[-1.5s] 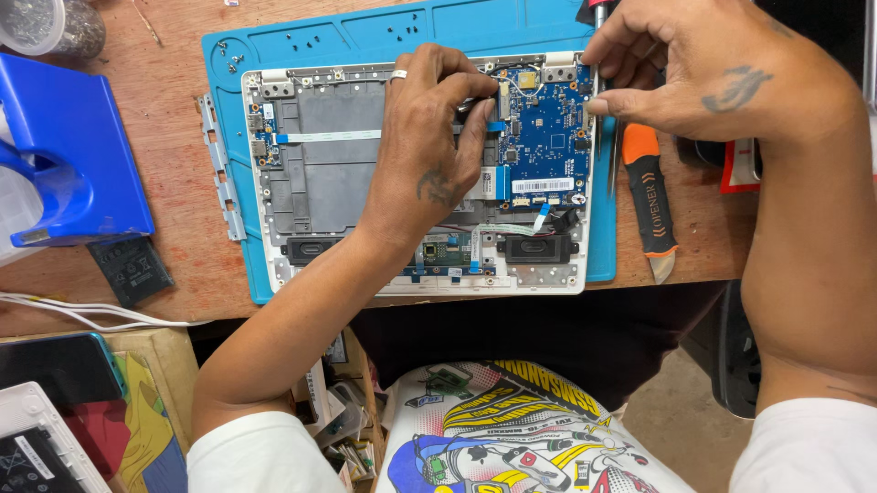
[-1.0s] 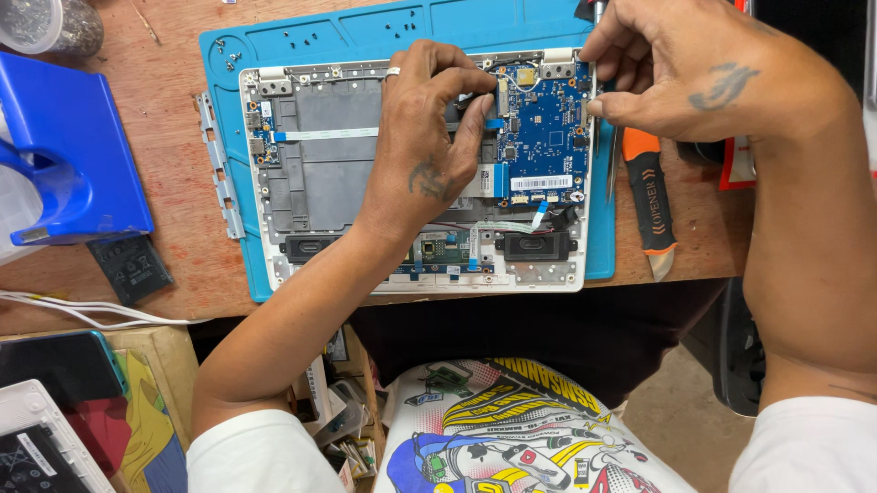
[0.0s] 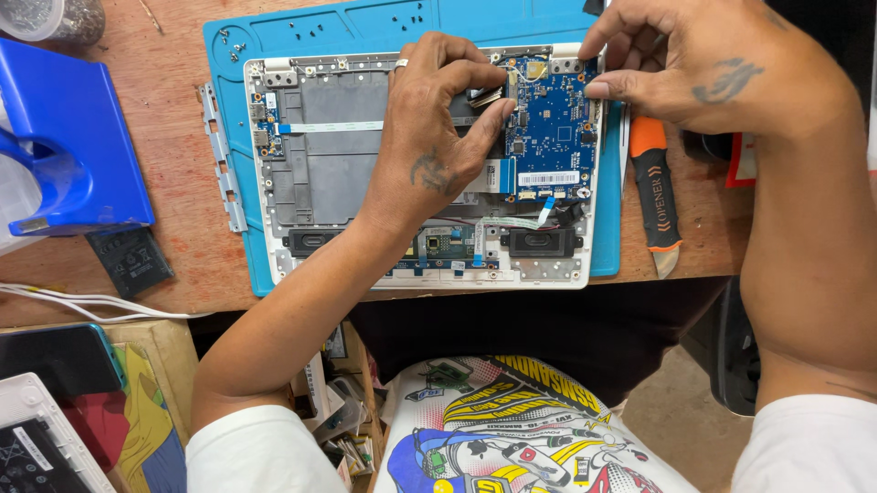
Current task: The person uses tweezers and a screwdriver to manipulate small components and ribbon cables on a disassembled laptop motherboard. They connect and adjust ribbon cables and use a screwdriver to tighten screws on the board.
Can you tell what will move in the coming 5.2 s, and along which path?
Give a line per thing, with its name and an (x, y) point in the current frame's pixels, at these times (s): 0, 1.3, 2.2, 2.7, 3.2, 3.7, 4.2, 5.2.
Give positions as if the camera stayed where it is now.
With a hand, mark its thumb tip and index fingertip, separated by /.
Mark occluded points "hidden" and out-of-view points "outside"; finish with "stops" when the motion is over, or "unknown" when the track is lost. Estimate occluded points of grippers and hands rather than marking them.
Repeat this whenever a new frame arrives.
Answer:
metal tweezers: (625, 134) (625, 134) (625, 134) (625, 134) (625, 134) (595, 109) (617, 38) (614, 30)
left hand: (511, 109)/(502, 86) (508, 108)/(502, 75) (517, 93)/(531, 55) (511, 95)/(525, 64) (495, 100)/(516, 66) (496, 97)/(514, 75) (500, 90)/(518, 75) (496, 86)/(520, 63)
right hand: (587, 88)/(593, 52) (591, 75)/(614, 43) (576, 70)/(555, 56) (603, 21)/(601, 11) (626, 149)/(640, 98) (608, 125)/(630, 74) outside/(654, 14) (582, 45)/(593, 38)

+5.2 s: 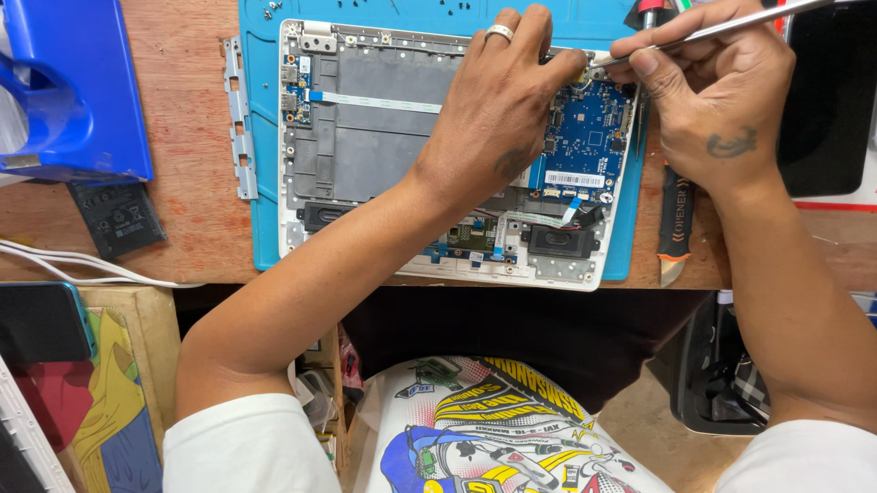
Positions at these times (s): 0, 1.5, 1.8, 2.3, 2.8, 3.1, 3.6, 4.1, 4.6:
metal tweezers: (706, 32) (688, 31) (684, 32) (683, 35) (682, 34) (682, 35) (683, 35) (678, 35) (675, 38)
left hand: (546, 79)/(576, 59) (554, 80)/(579, 66) (551, 81)/(579, 63) (555, 76)/(583, 62) (547, 70)/(578, 71) (554, 72)/(577, 71) (547, 69)/(575, 70) (553, 71)/(576, 69) (545, 58)/(569, 60)

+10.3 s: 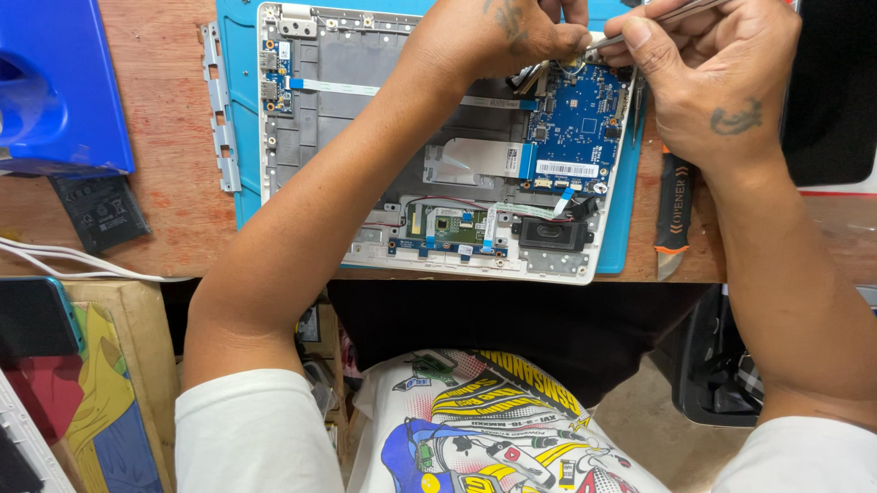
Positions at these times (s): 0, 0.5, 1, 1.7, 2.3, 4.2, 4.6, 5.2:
metal tweezers: (678, 14) (677, 14) (678, 14) (673, 17) (674, 19) (704, 14) (711, 7) (718, 5)
right hand: (645, 26)/(642, 26) (644, 29)/(642, 26) (643, 29)/(640, 29) (638, 30)/(633, 35) (641, 29)/(637, 31) (660, 25)/(660, 20) (657, 19)/(665, 18) (663, 17)/(671, 10)

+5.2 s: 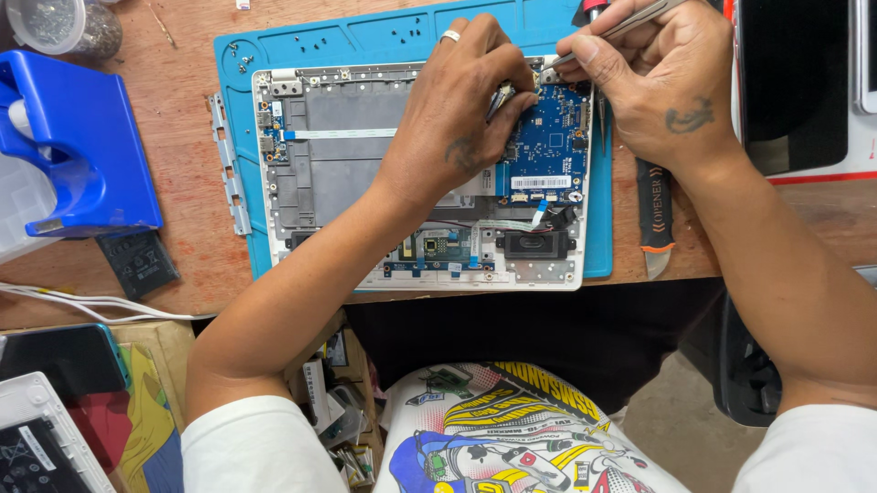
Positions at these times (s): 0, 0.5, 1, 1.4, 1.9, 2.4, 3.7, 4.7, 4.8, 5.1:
metal tweezers: (630, 23) (620, 28) (618, 30) (619, 32) (627, 34) (620, 41) stops
right hand: (584, 40)/(590, 33) (583, 41)/(586, 41) (583, 39)/(587, 40) (582, 47)/(586, 49) (586, 55)/(592, 52) (573, 62)/(586, 58) (573, 60)/(582, 64) stops

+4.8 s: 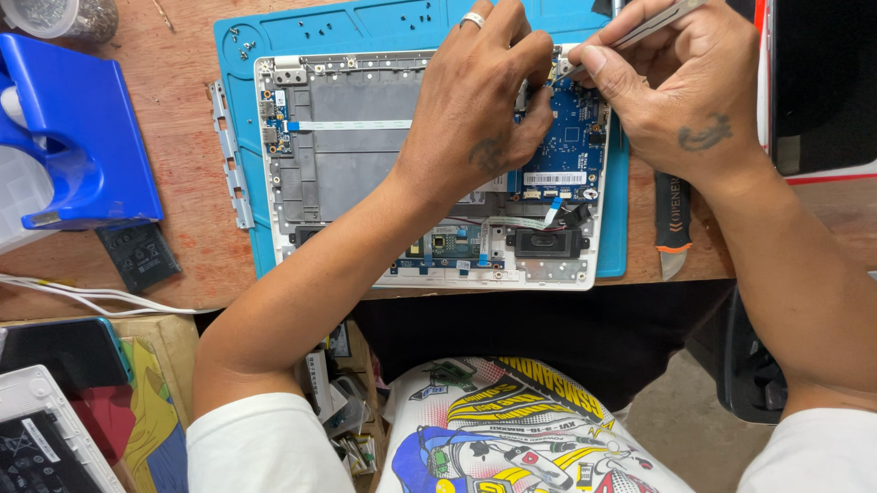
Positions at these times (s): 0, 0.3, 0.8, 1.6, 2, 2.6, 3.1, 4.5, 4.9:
right hand: (593, 50)/(603, 54) (594, 49)/(601, 57) (593, 51)/(600, 55) (618, 47)/(619, 50) (608, 46)/(611, 50) (602, 52)/(603, 58) (612, 45)/(611, 48) (605, 46)/(610, 54) (601, 47)/(610, 52)

